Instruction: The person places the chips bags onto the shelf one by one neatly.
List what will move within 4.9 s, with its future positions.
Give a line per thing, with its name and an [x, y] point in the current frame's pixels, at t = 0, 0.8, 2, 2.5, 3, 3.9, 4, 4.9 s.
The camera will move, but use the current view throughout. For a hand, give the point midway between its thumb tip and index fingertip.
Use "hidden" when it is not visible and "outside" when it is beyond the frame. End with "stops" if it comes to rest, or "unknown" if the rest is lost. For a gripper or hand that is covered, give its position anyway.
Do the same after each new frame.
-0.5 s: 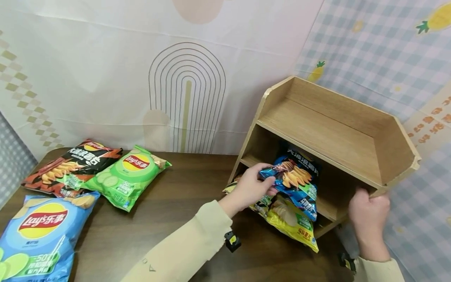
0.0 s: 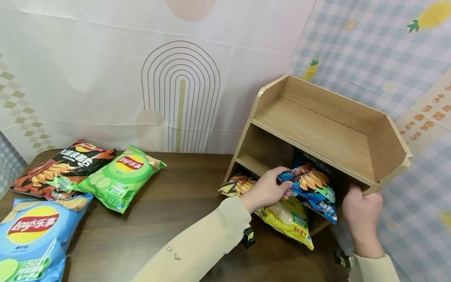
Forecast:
green Lay's chips bag: [122, 178] [122, 178] [122, 178] [122, 178] [122, 178] [124, 177] [124, 177] [143, 194]
left hand: [292, 176] [267, 190] [197, 188] [176, 181] [154, 172] [140, 174] [141, 175] [161, 189]

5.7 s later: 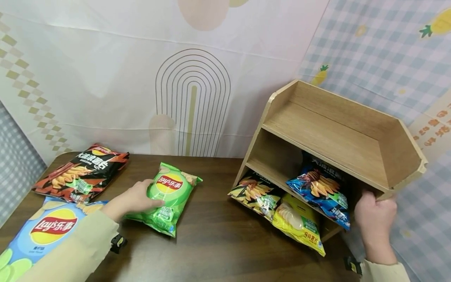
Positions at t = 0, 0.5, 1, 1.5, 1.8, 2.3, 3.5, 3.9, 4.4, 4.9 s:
green Lay's chips bag: [163, 198] [163, 198] [164, 196] [165, 196] [165, 197] [167, 196] [190, 200] [215, 208] [252, 202] [271, 190]
left hand: [162, 191] [154, 197] [159, 199] [157, 197] [159, 200] [161, 199] [178, 198] [202, 203] [236, 197] [257, 186]

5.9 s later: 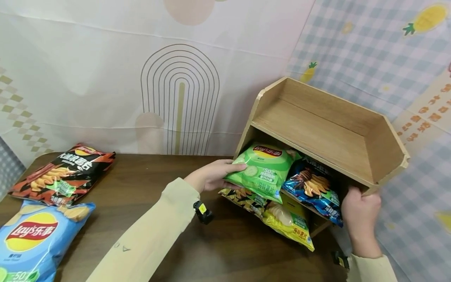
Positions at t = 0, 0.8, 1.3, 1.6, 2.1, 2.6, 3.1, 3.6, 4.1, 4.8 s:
green Lay's chips bag: [262, 168] [262, 170] [262, 171] [262, 171] [262, 172] [265, 165] [267, 157] stops
left hand: [247, 167] [243, 170] [246, 176] [248, 181] [248, 182] [254, 175] [255, 162] [257, 169] [257, 169] [232, 197]

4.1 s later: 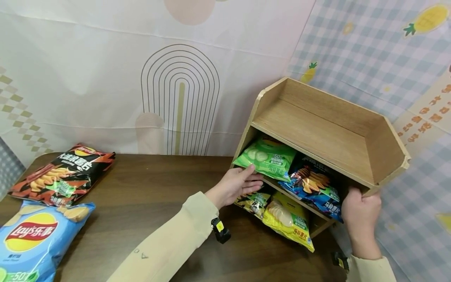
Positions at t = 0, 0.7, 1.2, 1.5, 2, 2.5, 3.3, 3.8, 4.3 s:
left hand: [257, 169] [232, 198] [185, 200] [161, 200] [109, 201] [59, 212] [35, 227] [21, 239] [23, 232]

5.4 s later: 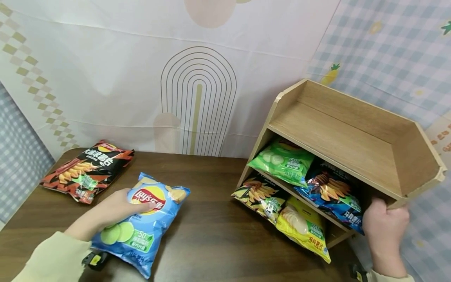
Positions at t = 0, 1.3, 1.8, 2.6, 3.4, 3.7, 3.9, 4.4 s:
light blue Lay's lime chips bag: [140, 220] [152, 222] [152, 221] [155, 219] [185, 196] [206, 190] [218, 186] [254, 174]
left hand: [145, 198] [138, 220] [142, 221] [146, 217] [174, 197] [195, 192] [205, 187] [237, 180]

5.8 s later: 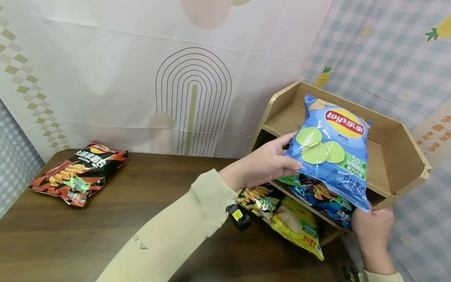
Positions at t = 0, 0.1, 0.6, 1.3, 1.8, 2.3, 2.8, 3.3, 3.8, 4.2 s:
light blue Lay's lime chips bag: [332, 146] [331, 146] [327, 144] [330, 139] [353, 147] [358, 145] stops
left hand: [303, 146] [302, 146] [297, 142] [300, 137] [318, 141] [320, 143] [281, 159] [217, 179] [170, 180] [136, 171]

